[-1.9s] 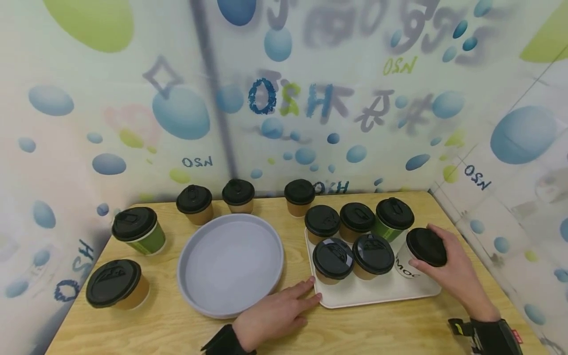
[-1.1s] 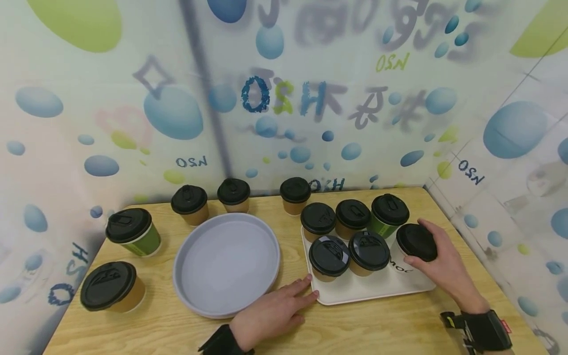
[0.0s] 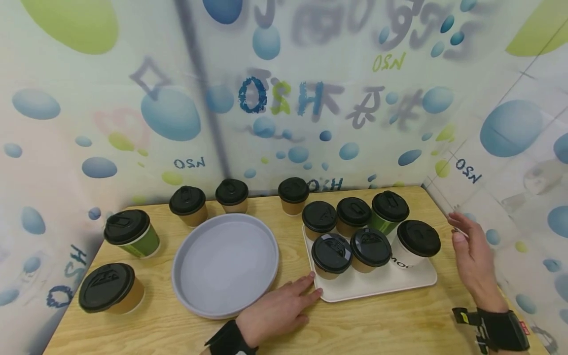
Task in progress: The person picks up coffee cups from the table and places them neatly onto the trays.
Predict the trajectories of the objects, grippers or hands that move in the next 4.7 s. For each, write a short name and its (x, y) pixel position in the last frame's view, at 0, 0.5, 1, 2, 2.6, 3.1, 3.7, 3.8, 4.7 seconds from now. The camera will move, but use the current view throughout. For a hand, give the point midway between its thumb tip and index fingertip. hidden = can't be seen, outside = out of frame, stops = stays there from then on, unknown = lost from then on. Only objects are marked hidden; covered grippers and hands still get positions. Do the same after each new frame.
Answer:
white paper cup with black lid: (414, 245) (426, 240) (431, 238) stops
white rectangular tray: (373, 267) (384, 261) (390, 259) stops
left hand: (311, 308) (322, 297) (330, 295) (244, 253) (224, 245) (216, 243) (213, 240) stops
right hand: (450, 221) (461, 216) (463, 218) (415, 224) (315, 234) (282, 212) (288, 188) (289, 186) (280, 189)

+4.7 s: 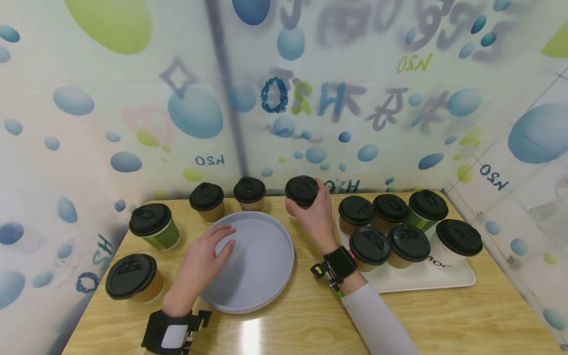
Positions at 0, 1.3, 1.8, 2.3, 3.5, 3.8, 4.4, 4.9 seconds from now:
brown paper cup with black lid: (302, 195) (269, 225) (270, 227) (266, 221) stops
brown paper cup with black lid: (136, 279) (136, 279) (136, 279) (136, 279) (136, 279) (136, 279) (141, 276) (135, 264)
left hand: (230, 238) (224, 236) (225, 237) (225, 236) (177, 234) (140, 245) (143, 259) (132, 246)
right hand: (298, 188) (263, 219) (264, 221) (281, 227) (292, 252) (291, 250) (289, 248) (289, 246)

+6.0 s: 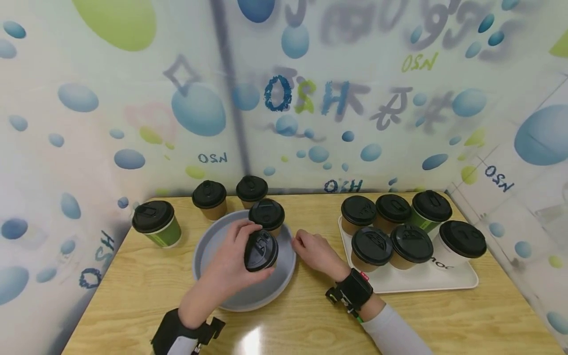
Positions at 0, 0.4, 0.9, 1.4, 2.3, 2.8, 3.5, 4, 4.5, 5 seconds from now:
brown paper cup with black lid: (259, 253) (276, 257) (276, 257) (279, 257) (278, 253) (279, 239) stops
left hand: (262, 248) (278, 253) (278, 254) (277, 254) (258, 273) (261, 305) (275, 293) (261, 302) (268, 297) (269, 297)
right hand: (289, 244) (290, 243) (289, 243) (290, 244) (291, 243) (291, 242) (296, 233) (290, 199) (256, 180) (241, 187)

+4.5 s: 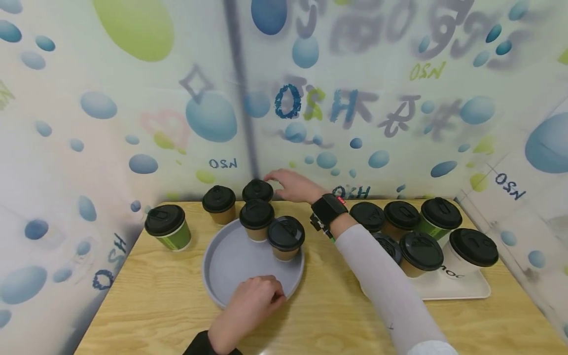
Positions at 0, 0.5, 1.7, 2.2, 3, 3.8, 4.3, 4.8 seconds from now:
brown paper cup with black lid: (257, 193) (256, 194) (280, 183) (294, 175) (321, 202) (307, 257) (298, 263) (298, 261)
left hand: (277, 301) (278, 301) (284, 299) (287, 291) (282, 298) (277, 310) (282, 306) (284, 303)
right hand: (264, 185) (250, 192) (268, 178) (280, 169) (306, 197) (297, 249) (286, 257) (287, 256)

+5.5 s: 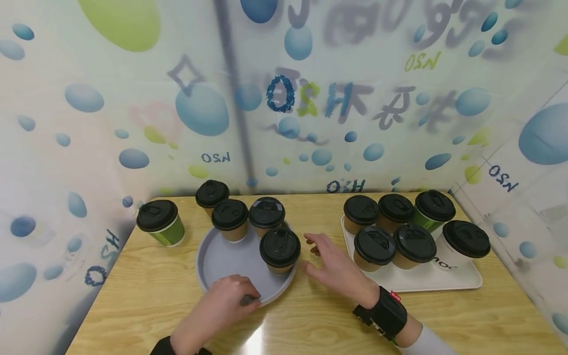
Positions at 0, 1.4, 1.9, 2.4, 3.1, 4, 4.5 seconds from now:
green paper cup with black lid: (162, 223) (162, 223) (165, 221) (157, 220) (153, 212) (237, 251) (262, 266)
left hand: (256, 302) (143, 212) (159, 211) (149, 211) (146, 204) (237, 248) (263, 262)
right hand: (299, 251) (295, 265) stops

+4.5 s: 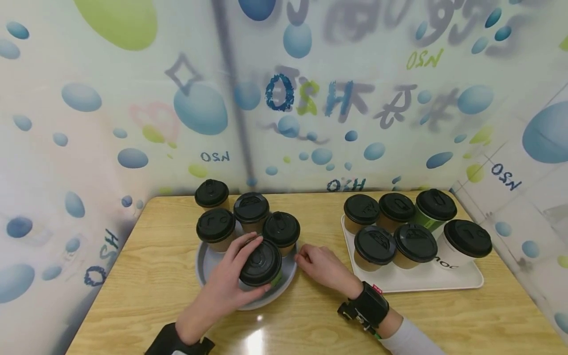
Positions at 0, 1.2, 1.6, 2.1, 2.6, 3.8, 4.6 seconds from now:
green paper cup with black lid: (261, 266) (269, 267) (269, 266) (272, 264) (272, 264) (282, 238) (282, 238)
left hand: (262, 262) (259, 264) (238, 289) (256, 279) (259, 278) (277, 293) (265, 298)

